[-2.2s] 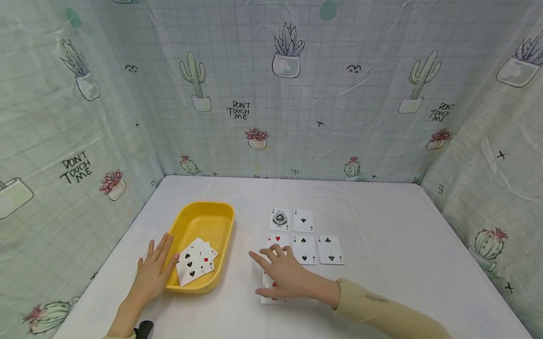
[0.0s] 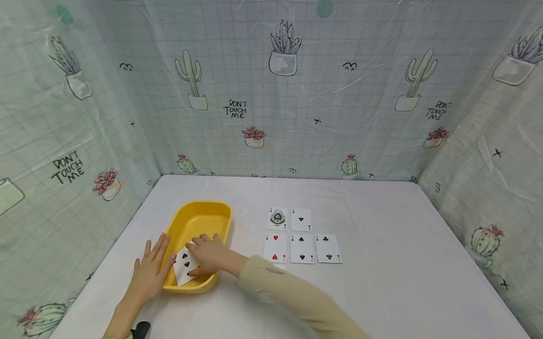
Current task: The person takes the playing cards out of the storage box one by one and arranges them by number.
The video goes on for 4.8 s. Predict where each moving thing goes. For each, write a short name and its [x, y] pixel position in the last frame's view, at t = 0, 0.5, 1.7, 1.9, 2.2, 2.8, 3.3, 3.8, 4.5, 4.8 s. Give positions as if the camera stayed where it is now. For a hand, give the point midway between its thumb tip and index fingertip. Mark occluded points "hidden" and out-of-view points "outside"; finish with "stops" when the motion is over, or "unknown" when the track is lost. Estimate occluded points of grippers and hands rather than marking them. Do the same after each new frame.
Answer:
three of spades playing card: [187, 265] [186, 265] [189, 263] [193, 260] [196, 254] [206, 249] [222, 253] [244, 259] [278, 264] [291, 273]
right hand: [184, 262] [182, 267] [184, 260] [186, 255] [189, 251] [201, 246] [217, 249] [239, 255] [274, 263] [289, 271]

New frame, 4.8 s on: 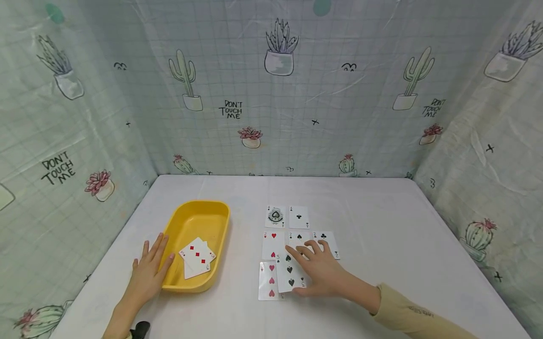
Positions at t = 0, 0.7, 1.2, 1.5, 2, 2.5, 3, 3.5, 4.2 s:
three of spades playing card: [290, 272] [303, 283] [304, 280] [303, 282] stops
right hand: [288, 270] [300, 282] [300, 283] [297, 279] [291, 269] [269, 256] [241, 253] [217, 245] [193, 247]

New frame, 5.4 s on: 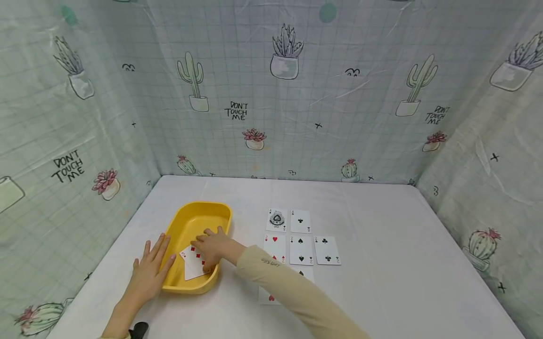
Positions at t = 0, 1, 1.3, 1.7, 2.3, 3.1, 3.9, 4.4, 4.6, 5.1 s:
three of diamonds playing card: [196, 256] [197, 255] [198, 257] [198, 258] [198, 260] [198, 258] [197, 257] [201, 248] [202, 245] [210, 238]
right hand: [193, 259] [193, 260] [194, 262] [192, 262] [190, 262] [189, 260] [189, 256] [193, 247] [195, 244] [205, 238]

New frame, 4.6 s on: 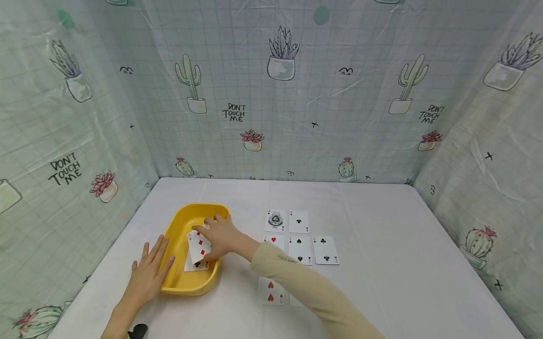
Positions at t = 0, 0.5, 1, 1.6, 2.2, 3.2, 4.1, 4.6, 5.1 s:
three of diamonds playing card: [201, 246] [210, 238] [225, 241] [251, 250] [289, 264] [343, 274] [334, 283] stops
right hand: [194, 245] [204, 238] [220, 244] [248, 252] [286, 266] [342, 278] [332, 288] [331, 286] [324, 269]

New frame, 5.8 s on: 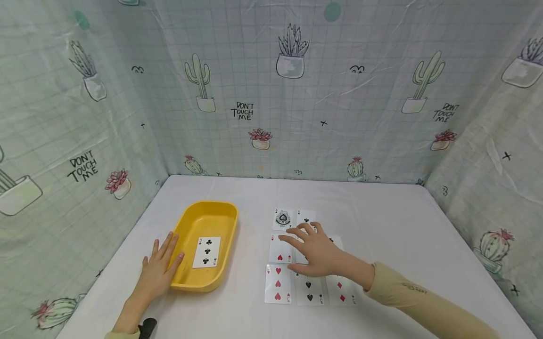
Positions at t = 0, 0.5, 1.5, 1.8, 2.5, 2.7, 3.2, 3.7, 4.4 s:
right hand: [282, 252] [251, 244] [206, 246] [200, 249] [198, 255] [199, 255] [200, 254] [202, 245] [205, 239]

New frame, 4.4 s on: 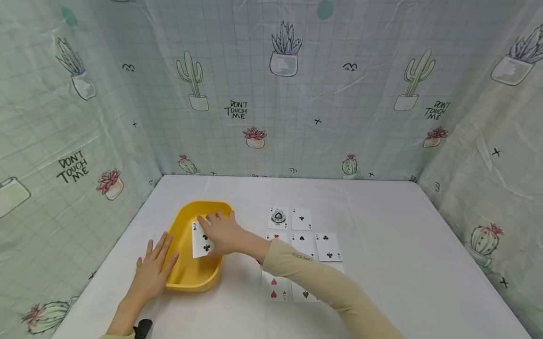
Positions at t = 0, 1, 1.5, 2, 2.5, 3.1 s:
three of clubs playing card: [204, 239] [251, 258] [285, 259] [320, 266] [349, 271] [364, 279]
right hand: [199, 237] [246, 256] [282, 260] [317, 266] [347, 271] [361, 277]

